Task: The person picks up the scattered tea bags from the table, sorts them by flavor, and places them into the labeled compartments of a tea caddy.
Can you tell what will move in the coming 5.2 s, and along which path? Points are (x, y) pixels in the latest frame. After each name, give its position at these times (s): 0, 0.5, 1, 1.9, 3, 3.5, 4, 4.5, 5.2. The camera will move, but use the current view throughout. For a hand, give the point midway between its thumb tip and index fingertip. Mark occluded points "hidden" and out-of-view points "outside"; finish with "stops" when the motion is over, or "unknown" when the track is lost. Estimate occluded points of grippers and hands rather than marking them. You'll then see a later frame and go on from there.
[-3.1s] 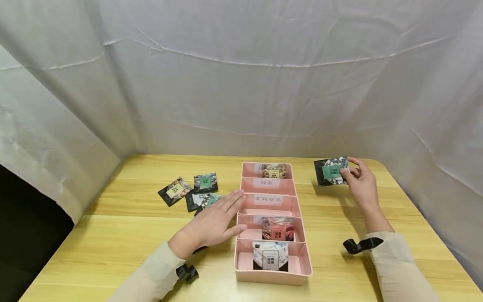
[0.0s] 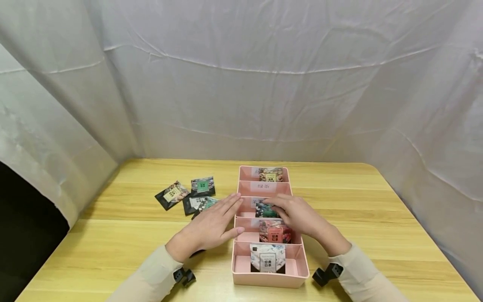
right hand: (269, 206) (276, 203) (284, 214) (293, 234) stops

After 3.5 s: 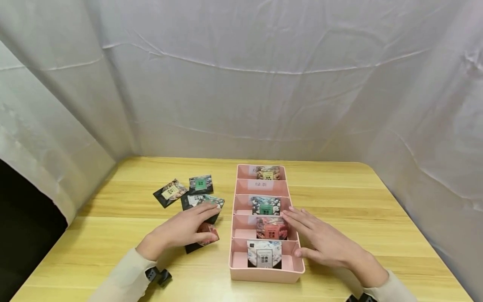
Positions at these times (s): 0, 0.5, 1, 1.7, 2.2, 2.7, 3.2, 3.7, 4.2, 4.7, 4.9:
red and black tea bag: (202, 239) (203, 239) (202, 239) (196, 242) (188, 244) (192, 236) (201, 229) (207, 220) (220, 213) (239, 208) (246, 212)
left hand: (220, 222) (217, 236) (214, 235) (209, 234) (200, 239) (209, 222) (212, 216) (218, 210) (230, 200) (246, 194) (253, 199)

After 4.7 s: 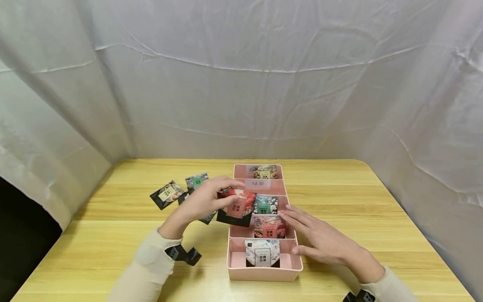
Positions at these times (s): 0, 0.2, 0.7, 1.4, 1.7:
red and black tea bag: (236, 207) (243, 212) (248, 215) (248, 229) (248, 229)
left hand: (243, 193) (250, 198) (257, 201) (249, 212) (246, 206)

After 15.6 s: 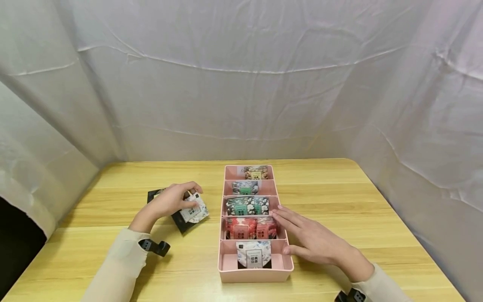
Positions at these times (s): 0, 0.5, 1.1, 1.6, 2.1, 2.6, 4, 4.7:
white and black tea bag: (190, 212) (200, 210) (212, 210) (233, 215) (249, 225) (250, 234) (239, 258) (239, 258)
left hand: (202, 199) (209, 195) (219, 195) (238, 202) (255, 212) (255, 222) (220, 202) (192, 189)

